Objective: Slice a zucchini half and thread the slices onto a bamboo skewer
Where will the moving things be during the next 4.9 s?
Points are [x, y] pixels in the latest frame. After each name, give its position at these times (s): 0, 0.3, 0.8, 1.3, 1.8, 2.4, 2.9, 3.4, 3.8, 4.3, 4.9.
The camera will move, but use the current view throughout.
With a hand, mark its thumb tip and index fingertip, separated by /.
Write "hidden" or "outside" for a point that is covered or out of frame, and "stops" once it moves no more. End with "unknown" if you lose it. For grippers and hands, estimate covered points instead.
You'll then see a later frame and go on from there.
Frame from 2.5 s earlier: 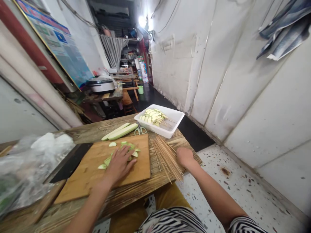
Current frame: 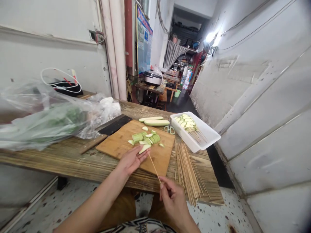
bamboo skewer: [159, 178] [159, 179] [159, 179] [162, 180] [165, 181] [166, 181] [164, 183] [164, 181] [164, 181] [164, 183] [164, 185]
half-moon zucchini slice: [144, 149] [146, 149] [146, 148] [151, 147] [156, 144] [156, 144] [155, 145] [156, 146] [156, 146] [157, 148] [157, 150]
left hand: [143, 147]/[145, 145] [145, 146]/[146, 144] [144, 145]/[146, 144] [152, 144]/[153, 143] [154, 142]/[154, 141] [154, 141]/[154, 141] [153, 142]/[153, 143] [154, 143]/[154, 144] [155, 143]/[154, 144] [156, 145]/[155, 146] [158, 146]/[156, 148]
right hand: [161, 185]/[156, 178] [161, 187]/[155, 178] [162, 187]/[156, 178] [159, 175]/[155, 167] [162, 174]/[157, 165] [163, 174]/[158, 165] [161, 175]/[156, 166] [162, 172]/[157, 165] [160, 171]/[156, 163] [159, 164]/[153, 158] [160, 167]/[152, 162]

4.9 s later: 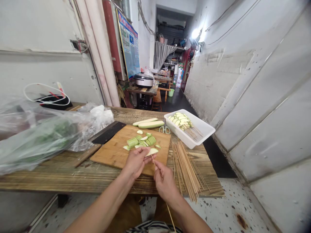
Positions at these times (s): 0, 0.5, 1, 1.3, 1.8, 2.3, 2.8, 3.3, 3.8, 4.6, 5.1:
bamboo skewer: [162, 185] [163, 188] [163, 190] [163, 191] [164, 189] [164, 190] [166, 187] [168, 184] [174, 181] [173, 180] [165, 186]
half-moon zucchini slice: [152, 151] [153, 153] [153, 154] [154, 156] [152, 154] [156, 158] [159, 159] [163, 162] [171, 162] [170, 161] [158, 168]
half-moon zucchini slice: hidden hidden hidden hidden hidden hidden hidden hidden hidden [153, 132] [147, 149]
left hand: [152, 148]/[150, 150] [152, 151]/[152, 151] [151, 152]/[153, 151] [152, 153]/[153, 153] [151, 151]/[151, 151] [156, 156]/[154, 156] [158, 157]/[157, 158] [163, 159]/[161, 160] [156, 141]/[154, 138] [153, 136]/[154, 129] [147, 147]/[151, 144]
right hand: [155, 168]/[148, 164] [157, 167]/[149, 166] [156, 166]/[150, 168] [155, 166]/[150, 170] [156, 166]/[151, 171] [158, 163]/[153, 169] [159, 168]/[155, 175] [163, 165]/[158, 172] [170, 166]/[165, 170] [170, 166]/[164, 170] [159, 174]/[153, 178]

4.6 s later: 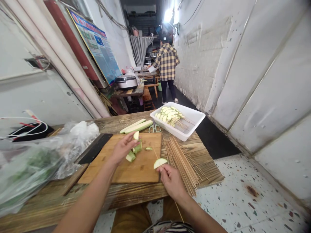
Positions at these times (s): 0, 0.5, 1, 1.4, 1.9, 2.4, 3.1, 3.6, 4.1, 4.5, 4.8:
bamboo skewer: [167, 181] [155, 192] [153, 198] [155, 196] [154, 195] [153, 195] [153, 197] [153, 195] [155, 191] [154, 189] [159, 184]
half-moon zucchini slice: [160, 162] [146, 174] [144, 182] [145, 181] [146, 178] [145, 179] [145, 179] [144, 177] [146, 169] [146, 170] [152, 168]
half-moon zucchini slice: [137, 136] [132, 157] [130, 160] [130, 160] [134, 158] [134, 158] [134, 160] [136, 160] [143, 164] [143, 164] [149, 162]
left hand: [137, 141]/[138, 132] [131, 154]/[135, 150] [129, 156]/[134, 153] [130, 156]/[134, 153] [131, 154]/[136, 151] [133, 158]/[135, 156] [132, 157]/[135, 154] [135, 159]/[137, 155] [142, 161]/[146, 160] [134, 157]/[139, 153] [131, 155]/[132, 151]
right hand: [161, 168]/[156, 173] [146, 181]/[142, 187] [144, 189]/[141, 196] [146, 189]/[141, 194] [145, 184]/[142, 191] [144, 185]/[140, 192] [144, 185]/[139, 192] [145, 184]/[141, 191] [146, 176]/[144, 185] [148, 180]/[145, 185] [154, 175]/[151, 181]

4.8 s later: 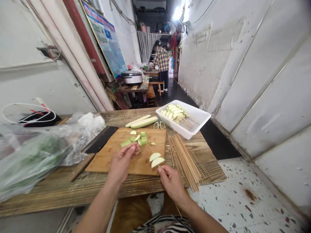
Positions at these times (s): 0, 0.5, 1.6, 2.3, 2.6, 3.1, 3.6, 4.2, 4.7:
bamboo skewer: [164, 178] [164, 179] [166, 176] [164, 178] [180, 176] [178, 177] [177, 177] [171, 177] [158, 183]
half-moon zucchini slice: [157, 162] [159, 159] [161, 161] [160, 162] [176, 159] [171, 162] [171, 163] [166, 166] [152, 173]
half-moon zucchini slice: [155, 156] [155, 153] [156, 148] [156, 156] [173, 153] [169, 156] [168, 156] [163, 160] [149, 167]
half-moon zucchini slice: hidden hidden hidden hidden hidden hidden hidden [146, 137] [134, 139]
left hand: [139, 148]/[139, 145] [158, 155]/[163, 155] [156, 153]/[164, 156] [150, 148]/[157, 148] [143, 144]/[144, 137] [145, 144]/[152, 137] [145, 144]/[154, 134] [144, 139]/[148, 132] [129, 143]/[135, 138]
right hand: [159, 169]/[157, 175] [159, 166]/[157, 176] [163, 169]/[158, 176] [162, 169]/[158, 176] [176, 166]/[172, 171] [174, 168]/[169, 172] [173, 168]/[169, 174] [168, 173]/[164, 179] [154, 180]/[151, 187]

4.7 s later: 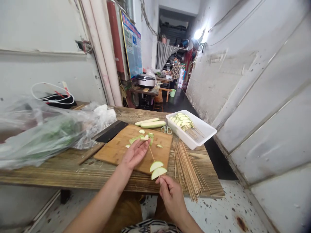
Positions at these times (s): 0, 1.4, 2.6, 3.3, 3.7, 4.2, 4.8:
bamboo skewer: [163, 183] [159, 186] [159, 186] [158, 185] [158, 185] [160, 183] [173, 178]
half-moon zucchini slice: [159, 172] [154, 175] [154, 175] [153, 173] [153, 173] [155, 170] [170, 164]
half-moon zucchini slice: [156, 166] [151, 168] [151, 169] [150, 167] [150, 167] [153, 163] [169, 158]
half-moon zucchini slice: [145, 138] [144, 147] [145, 149] [145, 149] [146, 150] [151, 153] [168, 153]
left hand: [140, 140]/[145, 137] [141, 147]/[146, 143] [143, 148]/[144, 146] [144, 147]/[147, 145] [145, 148]/[147, 147] [150, 151]/[152, 150] [152, 144]/[154, 136]
right hand: [161, 180]/[156, 186] [155, 181]/[151, 188] [156, 181]/[150, 187] [155, 178]/[149, 184] [155, 178]/[150, 184] [157, 175]/[152, 181] [171, 170]/[166, 175]

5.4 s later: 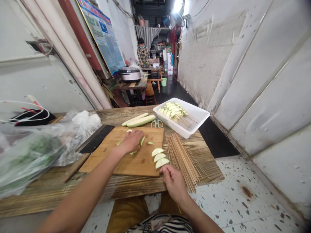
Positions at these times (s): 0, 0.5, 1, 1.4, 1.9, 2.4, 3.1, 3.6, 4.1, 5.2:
bamboo skewer: [168, 176] [168, 177] [168, 176] [165, 178] [152, 182] [154, 183] [155, 186] [153, 187] [154, 187] [155, 185]
half-moon zucchini slice: [162, 162] [162, 163] [162, 163] [159, 164] [147, 170] [148, 170] [149, 175] [147, 176] [148, 176] [149, 174]
half-moon zucchini slice: [159, 157] [160, 157] [160, 157] [156, 157] [143, 164] [145, 164] [146, 168] [143, 170] [144, 169] [146, 167]
half-moon zucchini slice: [157, 151] [157, 152] [157, 152] [154, 151] [140, 157] [142, 157] [142, 162] [139, 164] [141, 164] [143, 161]
half-moon zucchini slice: hidden hidden hidden [134, 136] [129, 139] [123, 143] [131, 146] [132, 147] [132, 148] [138, 148]
left hand: [138, 145]/[145, 138] [139, 146]/[145, 137] [139, 145]/[147, 137] [136, 143]/[138, 132] [126, 143]/[129, 138] [129, 144]/[129, 142] [130, 145]/[132, 142] [131, 145]/[134, 142] [131, 146]/[134, 143] [137, 145]/[141, 144]
right hand: [164, 168]/[160, 174] [164, 168]/[160, 174] [164, 168]/[160, 173] [161, 170]/[156, 176] [148, 177]/[145, 183] [150, 178]/[147, 183] [151, 182]/[148, 188] [150, 183]/[145, 189] [150, 182]/[146, 188] [151, 181]/[147, 187]

